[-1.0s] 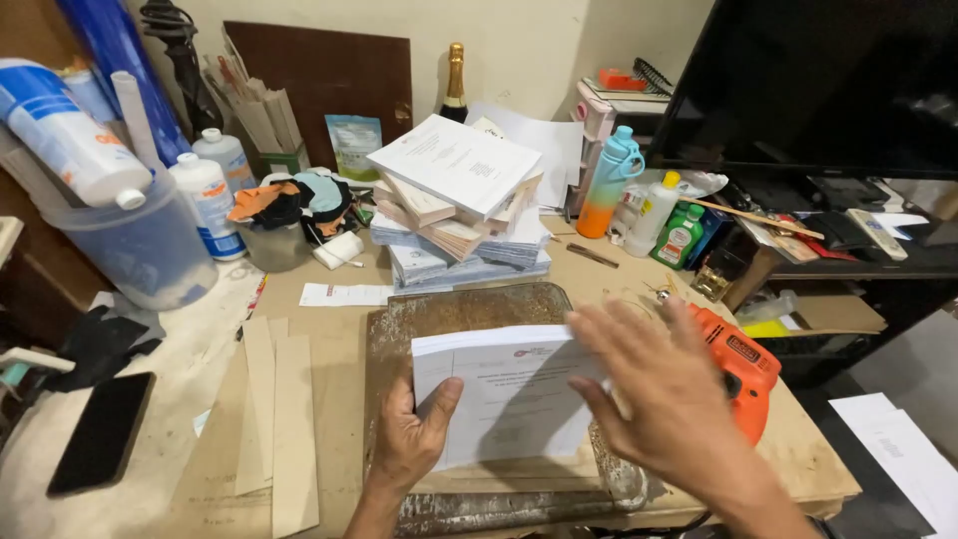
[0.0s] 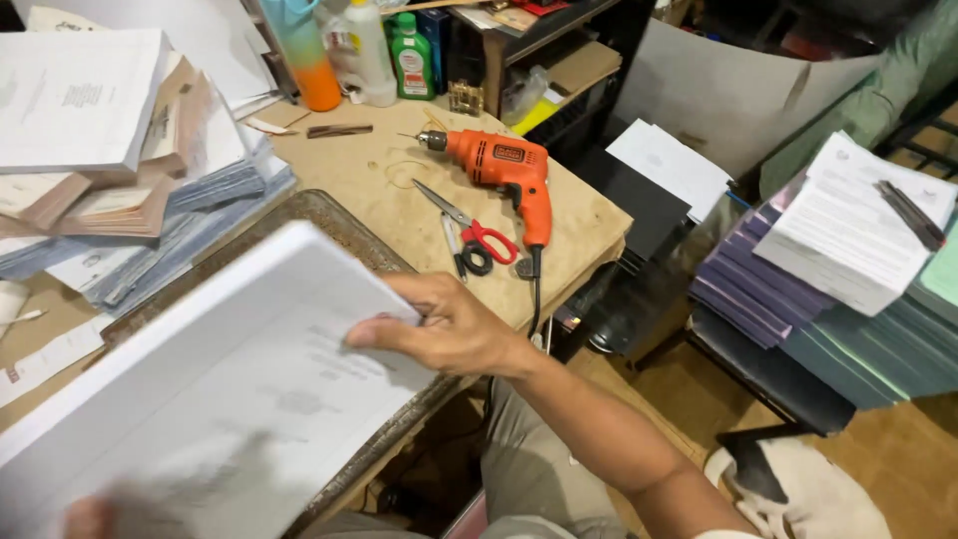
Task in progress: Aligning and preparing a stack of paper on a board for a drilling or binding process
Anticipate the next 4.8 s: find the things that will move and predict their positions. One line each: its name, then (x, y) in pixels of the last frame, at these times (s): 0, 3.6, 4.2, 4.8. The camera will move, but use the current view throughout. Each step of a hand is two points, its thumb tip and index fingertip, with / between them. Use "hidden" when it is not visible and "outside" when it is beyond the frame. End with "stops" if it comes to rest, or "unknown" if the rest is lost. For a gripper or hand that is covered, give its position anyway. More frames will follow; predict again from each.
white printed paper stack: (202, 412) (282, 394) (320, 358) (223, 361)
right hand: (346, 341)/(343, 334) (392, 302)/(381, 313) (421, 305)/(420, 284) (354, 316)/(359, 310)

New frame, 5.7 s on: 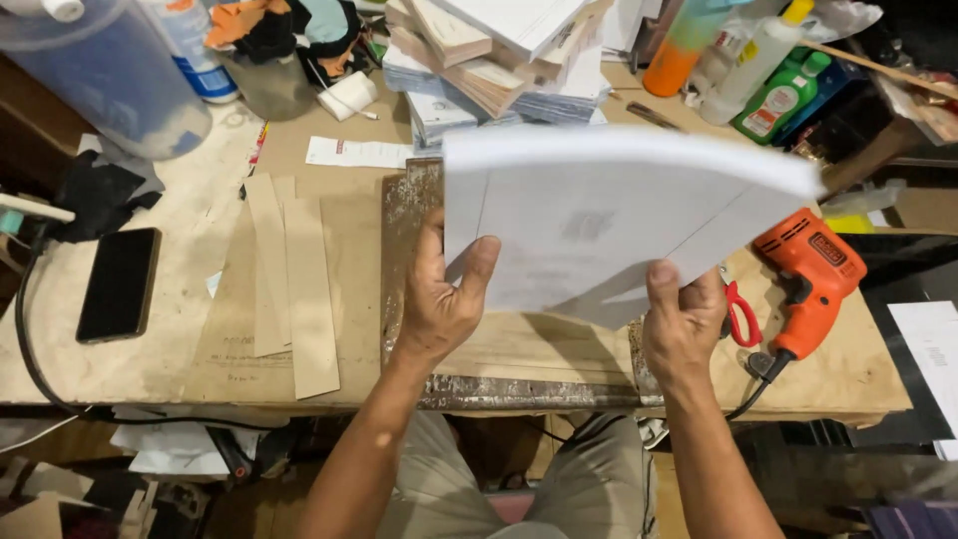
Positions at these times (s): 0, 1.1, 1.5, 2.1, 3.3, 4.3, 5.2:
white printed paper stack: (606, 225) (577, 281) (553, 300) (560, 292) (550, 241) (558, 253) (489, 290)
second white printed paper stack: (516, 18) (516, 18) (516, 18) (516, 18) (516, 18) (516, 18) outside
left hand: (496, 243)/(486, 214) (486, 274)/(482, 250) (482, 273)/(477, 275) (455, 265)/(434, 216) (436, 252)/(380, 187) (490, 275)/(485, 258) (437, 290)/(434, 283)
right hand: (665, 266)/(657, 264) (623, 266)/(634, 264) (631, 299)/(635, 293) (664, 290)/(673, 269) (640, 263)/(641, 264) (594, 275)/(605, 296) (548, 8)/(551, 35)

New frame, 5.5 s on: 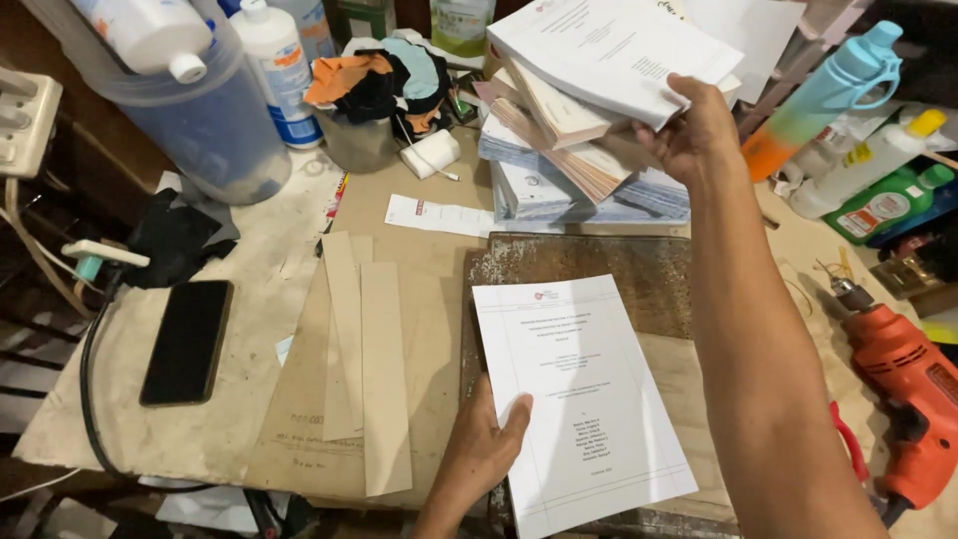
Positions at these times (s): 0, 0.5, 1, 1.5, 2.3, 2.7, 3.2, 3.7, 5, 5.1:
white printed paper stack: (576, 401) (569, 401) (535, 430) (518, 427) (501, 422) (513, 437) (557, 404) (502, 425) (730, 337) (701, 381)
second white printed paper stack: (614, 52) (687, 155) (625, 449) (609, 440) (606, 440) (605, 434) (709, 422) (596, 439) (799, 436) (745, 463)
left hand: (525, 398)/(515, 380) (521, 397)/(508, 381) (510, 389)/(510, 394) (502, 378)/(499, 377) (521, 379)/(498, 362) (502, 377)/(483, 363) (517, 400)/(488, 367) (538, 401)/(521, 372) (621, 403)/(591, 324) (606, 415)/(579, 336)
right hand: (668, 91)/(666, 102) (756, 230)/(746, 205) (686, 481)/(679, 454) (626, 484)/(611, 474) (588, 505)/(569, 478) (615, 502)/(592, 479) (722, 492)/(706, 467) (582, 509)/(573, 508) (776, 413)/(785, 377) (739, 434)/(737, 401)

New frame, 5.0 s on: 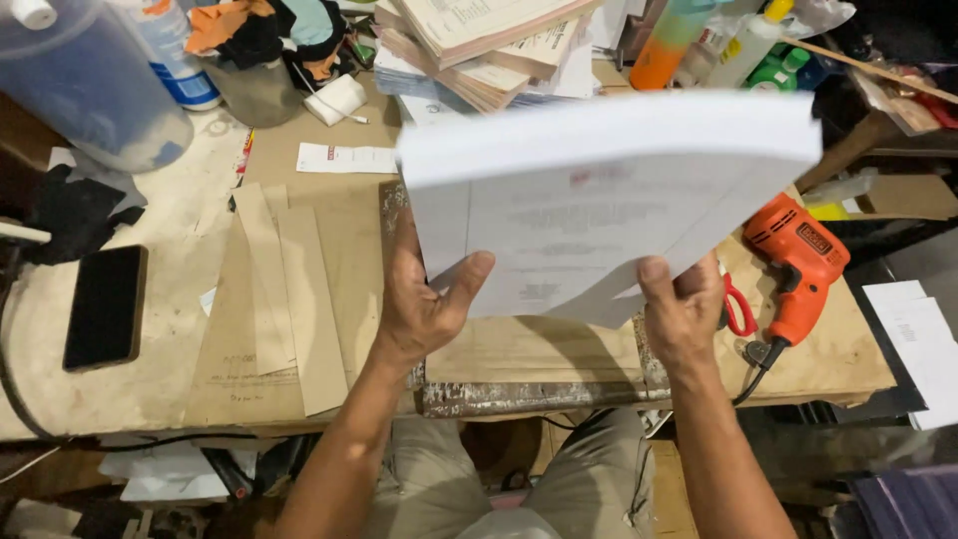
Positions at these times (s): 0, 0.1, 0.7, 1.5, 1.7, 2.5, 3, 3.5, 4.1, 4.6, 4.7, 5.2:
white printed paper stack: (591, 195) (588, 251) (592, 251) (627, 231) (591, 236) (570, 272) (562, 285) (562, 285) (552, 268) (571, 274) (572, 273) (583, 273)
second white printed paper stack: (591, 217) (585, 277) (589, 277) (626, 252) (590, 257) (571, 289) (560, 303) (559, 305) (551, 287) (570, 290) (572, 291) (584, 292)
left hand: (493, 258)/(456, 192) (488, 277)/(458, 214) (511, 280)/(478, 206) (487, 266)/(485, 216) (488, 260)/(474, 222) (484, 301)/(476, 279) (488, 315)/(432, 241) (487, 275)/(469, 228) (465, 278)/(450, 261) (490, 301)/(467, 263) (489, 311)/(465, 277) (493, 316)/(477, 263)
right hand: (651, 265)/(658, 235) (640, 304)/(639, 278) (679, 267)/(728, 165) (727, 250)/(734, 232) (669, 263)/(682, 269) (647, 300)/(657, 283) (555, 314)/(561, 217) (870, 263)/(759, 193) (626, 285)/(643, 292) (640, 301)/(661, 273) (644, 296)/(665, 270) (678, 284)/(701, 193)

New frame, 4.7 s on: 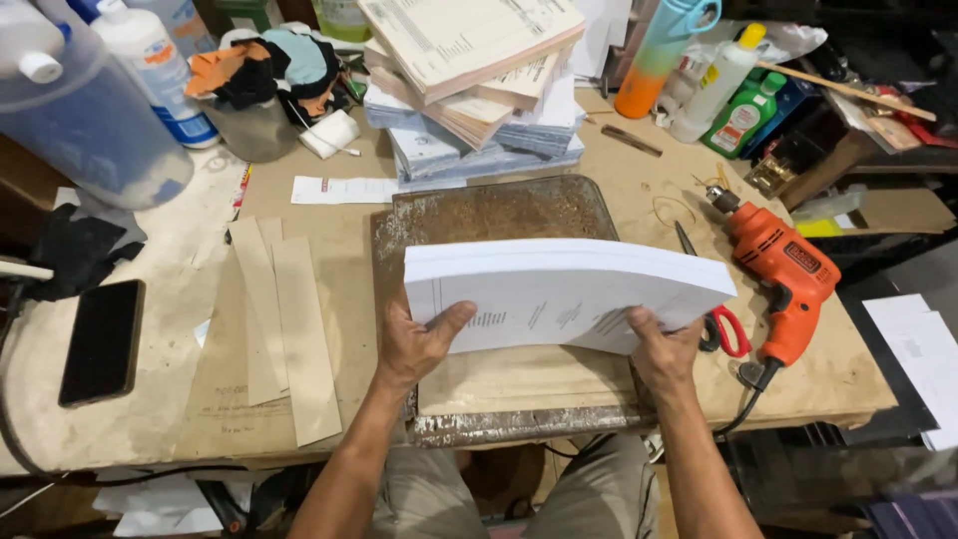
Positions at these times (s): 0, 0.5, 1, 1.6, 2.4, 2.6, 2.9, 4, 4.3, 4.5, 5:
white printed paper stack: (557, 284) (566, 284) (549, 232) (591, 225) (568, 253) (578, 258) (552, 241) (548, 253) (563, 254) (524, 253) (533, 195)
second white printed paper stack: (557, 302) (568, 302) (549, 252) (589, 245) (565, 272) (574, 276) (550, 258) (549, 270) (562, 271) (526, 268) (535, 214)
left hand: (475, 323)/(452, 290) (477, 328)/(462, 276) (459, 266)/(397, 194) (495, 281)/(471, 228) (517, 249)/(507, 147) (596, 278)/(599, 170) (587, 216)/(600, 157) (465, 291)/(447, 270) (469, 289)/(449, 251) (467, 288)/(453, 247) (444, 220)/(366, 167)
right hand: (629, 306)/(650, 280) (658, 292)/(678, 202) (624, 275)/(633, 246) (606, 276)/(631, 251) (572, 323)/(595, 278) (561, 326)/(583, 273) (598, 305)/(605, 277) (609, 284)/(613, 268) (641, 273)/(652, 238) (570, 267)/(570, 171) (602, 246)/(609, 203)

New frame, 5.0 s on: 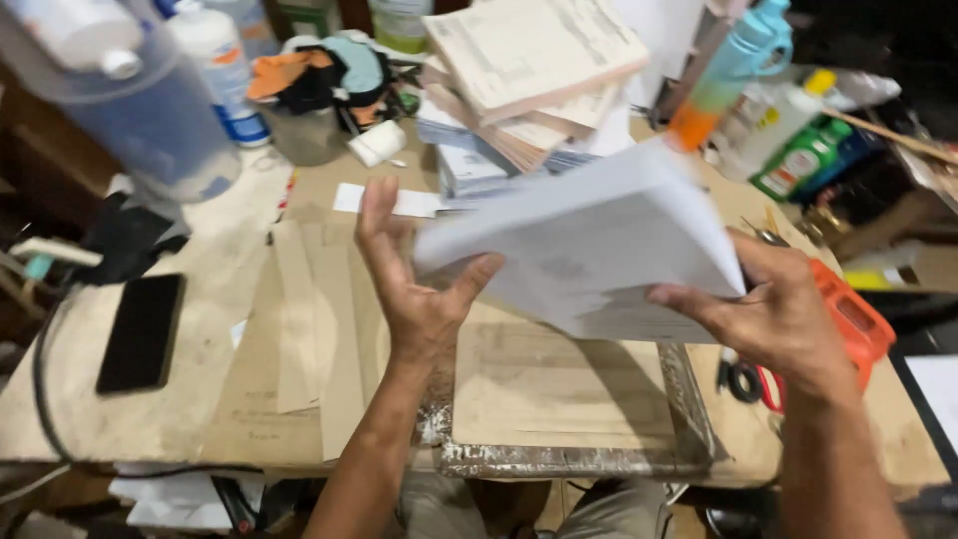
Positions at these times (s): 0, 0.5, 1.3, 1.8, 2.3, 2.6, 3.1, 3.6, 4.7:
white printed paper stack: (591, 243) (614, 257) (655, 260) (579, 406) (564, 346) (555, 350) (543, 348) (544, 352) (556, 351)
second white printed paper stack: (591, 262) (612, 277) (649, 272) (579, 406) (564, 346) (555, 350) (543, 348) (544, 352) (556, 351)
left hand: (499, 260)/(424, 198) (542, 290)/(519, 243) (567, 262)/(546, 235) (580, 340)/(569, 341) (578, 286)/(562, 289) (575, 292)/(562, 298) (574, 291)/(556, 299) (569, 295)/(545, 298) (573, 294)/(552, 290)
right hand: (658, 301)/(667, 256) (629, 311)/(656, 283) (640, 336)/(667, 291) (595, 454)/(608, 423) (583, 383)/(624, 423) (571, 393)/(560, 407) (680, 445)/(661, 434) (668, 406)/(659, 392) (675, 426)/(665, 406)

